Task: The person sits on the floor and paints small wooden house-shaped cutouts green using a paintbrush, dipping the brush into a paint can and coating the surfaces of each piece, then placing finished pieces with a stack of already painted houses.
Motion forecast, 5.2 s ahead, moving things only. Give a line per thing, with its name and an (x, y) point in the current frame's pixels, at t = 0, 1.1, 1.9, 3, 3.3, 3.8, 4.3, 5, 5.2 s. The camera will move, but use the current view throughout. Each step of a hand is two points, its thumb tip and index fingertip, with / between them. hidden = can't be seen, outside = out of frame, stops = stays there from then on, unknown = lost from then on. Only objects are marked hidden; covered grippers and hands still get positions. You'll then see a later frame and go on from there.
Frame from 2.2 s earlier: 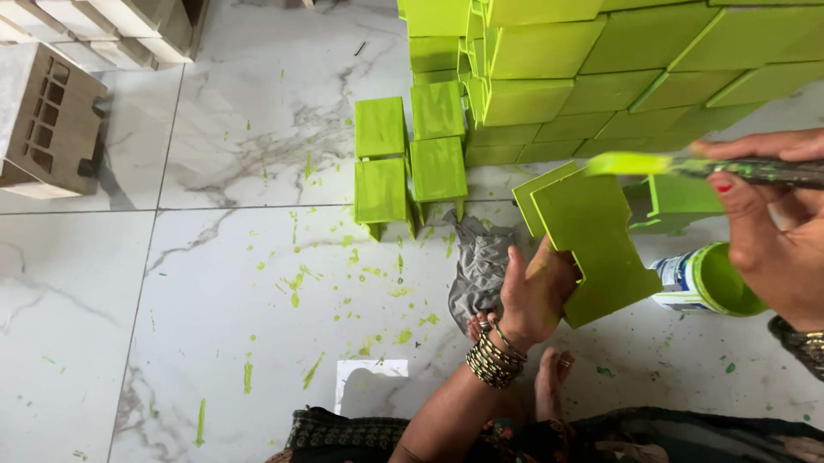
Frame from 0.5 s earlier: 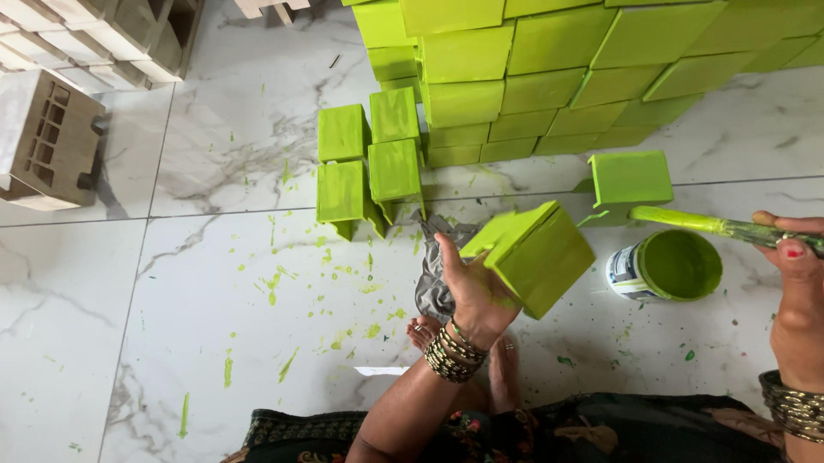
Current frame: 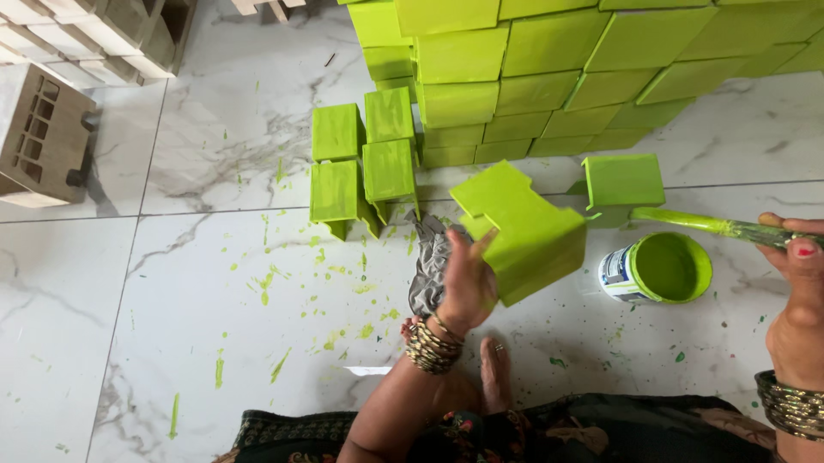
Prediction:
green wooden house-shaped cutout: (521, 231) (532, 245) (500, 255) (503, 259) (494, 252) (496, 254) (520, 268) (527, 266) (525, 262)
paintbrush: (736, 229) (737, 234) hidden (740, 190) (716, 270) (766, 206) (746, 211) (747, 264) (696, 301)
left hand: (446, 228)/(508, 222) (434, 226)/(523, 216) (395, 215)/(519, 226) (394, 225)/(505, 258) (389, 224)/(493, 245) (389, 226)/(495, 254) (394, 234)/(513, 261) (417, 240)/(502, 257) (419, 237)/(507, 252)
right hand: (804, 239)/(788, 234) (767, 238)/(765, 238) unknown

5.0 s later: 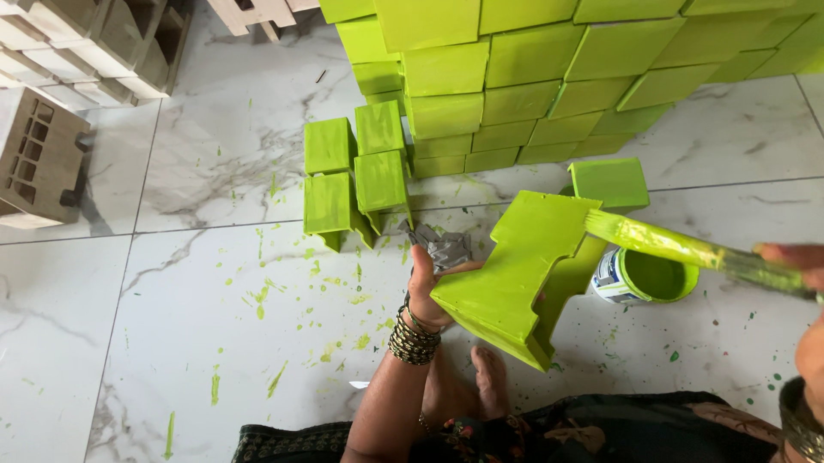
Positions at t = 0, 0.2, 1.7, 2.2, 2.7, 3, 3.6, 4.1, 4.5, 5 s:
green wooden house-shaped cutout: (521, 273) (519, 268) (574, 290) (555, 277) (536, 250) (518, 239) (522, 254) (521, 256) (521, 259) (524, 251)
paintbrush: (734, 262) (687, 300) (769, 210) (736, 205) (698, 266) (664, 320) (684, 283) (706, 234) (663, 255) (649, 269)
left hand: (411, 250)/(496, 264) (414, 247)/(501, 259) (501, 332)/(543, 303) (478, 302)/(529, 286) (452, 259)/(534, 252) (447, 257)/(522, 244) (422, 235)/(515, 222) (425, 234)/(520, 226) (429, 232)/(521, 224) (431, 231)/(524, 229)
right hand: (804, 297)/(772, 284) (744, 339)/(726, 318) (797, 229)/(783, 216) (812, 219)/(786, 219) unknown

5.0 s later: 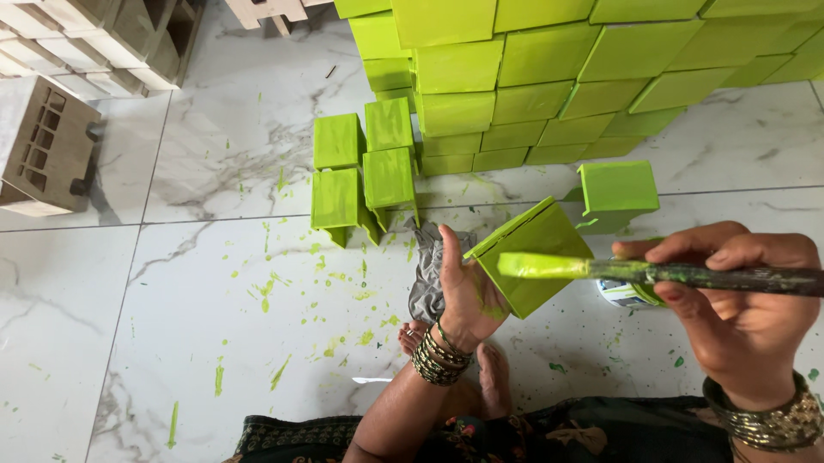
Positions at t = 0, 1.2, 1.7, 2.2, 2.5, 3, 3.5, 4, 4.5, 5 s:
green wooden house-shaped cutout: (529, 252) (534, 243) (529, 252) (528, 252) (531, 251) (528, 243) (531, 245) (510, 239) (497, 231) (492, 228)
paintbrush: (657, 273) (722, 198) (697, 234) (670, 253) (707, 225) (698, 223) (690, 226) (681, 247) (684, 283) (655, 310)
left hand: (437, 229)/(530, 230) (423, 230)/(527, 218) (411, 232)/(514, 216) (402, 238)/(495, 214) (403, 240)/(492, 212) (402, 237)/(490, 211) (404, 237)/(493, 214) (395, 240)/(472, 210) (388, 243)/(458, 208) (381, 242)/(451, 210)
right hand: (675, 274)/(719, 246) (754, 218)/(747, 210) (737, 247)/(744, 235) (713, 269)/(726, 248) (760, 241)/(754, 226) (770, 236)/(752, 218) (767, 243)/(753, 221) (702, 247)/(740, 239) (650, 283)/(690, 264) (594, 323)/(611, 304)

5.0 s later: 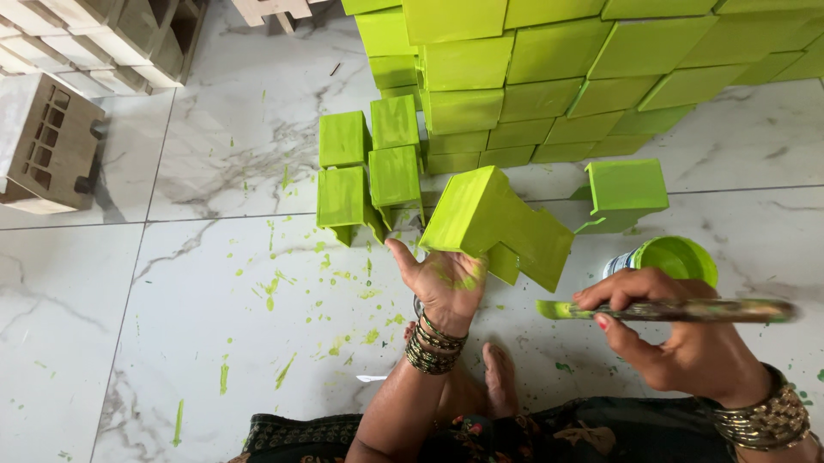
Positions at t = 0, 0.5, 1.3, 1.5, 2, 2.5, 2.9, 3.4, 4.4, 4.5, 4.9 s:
green wooden house-shaped cutout: (497, 226) (500, 227) (493, 225) (492, 227) (481, 234) (488, 257) (491, 269) stops
paintbrush: (663, 310) (701, 266) (707, 240) (692, 243) (706, 241) (720, 226) (701, 243) (728, 225) (677, 312) (678, 307) (681, 303)
left hand: (385, 240)/(456, 209) (389, 238)/(462, 206) (384, 231)/(459, 202) (381, 230)/(455, 191) (381, 224)/(450, 198) (383, 226)/(474, 230) (390, 233)/(474, 238) (388, 231)/(470, 249) (397, 229)/(476, 245) (399, 228)/(476, 243) (395, 227)/(468, 235)
right hand: (601, 323)/(619, 304) (689, 268)/(721, 255) (748, 252)/(768, 248) (750, 253)/(771, 251) (810, 244)/(796, 248) (809, 245)/(789, 244) (784, 266)/(791, 259) outside/(810, 243) (729, 341)/(765, 328) (731, 338)/(767, 328) (730, 329)/(761, 315)

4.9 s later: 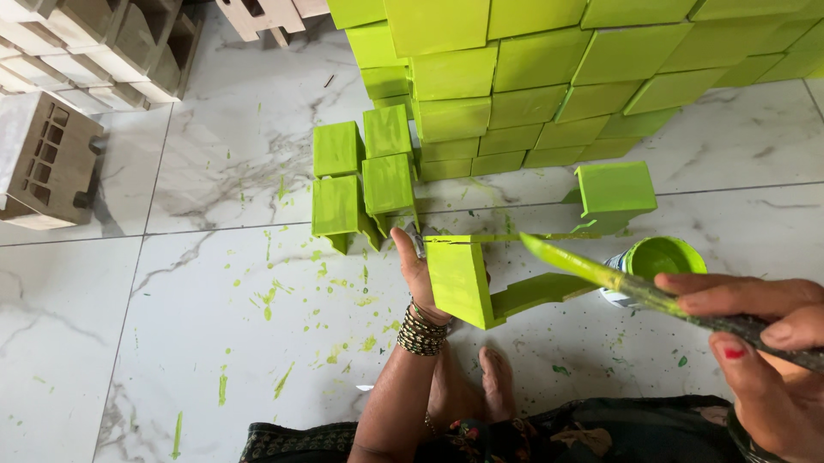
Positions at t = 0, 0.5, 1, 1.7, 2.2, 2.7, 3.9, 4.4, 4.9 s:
green wooden house-shaped cutout: (484, 277) (474, 276) (483, 274) (487, 279) (498, 273) (486, 257) (473, 270) (464, 247) (464, 225)
paintbrush: (672, 302) (712, 246) (703, 232) (661, 301) (665, 275) (666, 303) (677, 237) (700, 233) (702, 212)
left hand: (391, 234)/(464, 241) (378, 237)/(457, 246) (387, 236)/(459, 238) (398, 237)/(470, 237) (404, 233)/(480, 232) (392, 232)/(465, 224) (372, 238)/(445, 237) (366, 235)/(437, 223) (365, 231)/(430, 199)
right hand: (722, 327)/(750, 312) (790, 261)/(776, 261) (812, 258)/(780, 253) (739, 318)/(759, 308) (759, 305)/(747, 292) (737, 312)/(753, 295) (749, 253)/(765, 248) (788, 227)/(773, 234) (753, 212)/(748, 212)

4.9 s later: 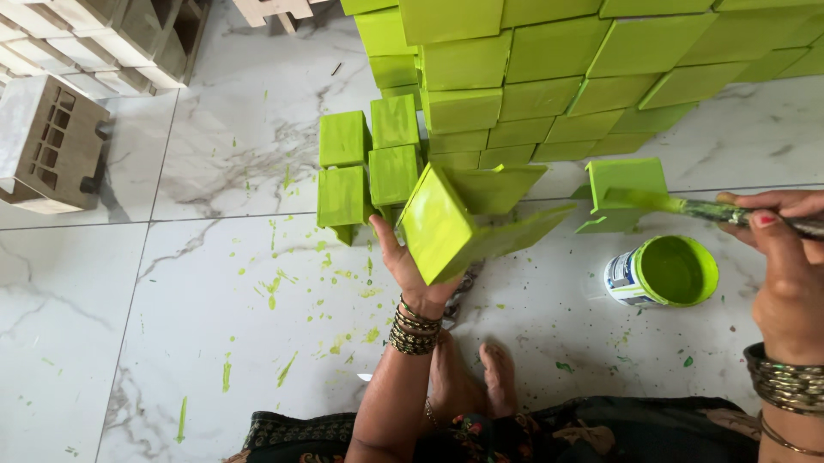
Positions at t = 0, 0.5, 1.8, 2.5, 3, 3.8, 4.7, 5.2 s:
green wooden house-shaped cutout: (470, 219) (459, 201) (449, 193) (475, 204) (488, 212) (474, 208) (473, 207) (489, 221)
paintbrush: (715, 211) (653, 295) (651, 322) (655, 297) (677, 299) (669, 253) (697, 234) (656, 274)
left hand: (370, 222)/(436, 191) (359, 231)/(434, 190) (335, 232)/(403, 173) (355, 228)/(431, 188) (368, 229)/(443, 192) (362, 231)/(434, 200) (354, 228)/(426, 193) (379, 225)/(458, 196)
right hand: (768, 212)/(763, 212) (636, 299)/(655, 283) (603, 315)/(613, 306) (650, 308)/(661, 295) (677, 295)/(687, 288) (711, 264)/(723, 263) (733, 241)/(746, 237) (675, 283)/(700, 276)

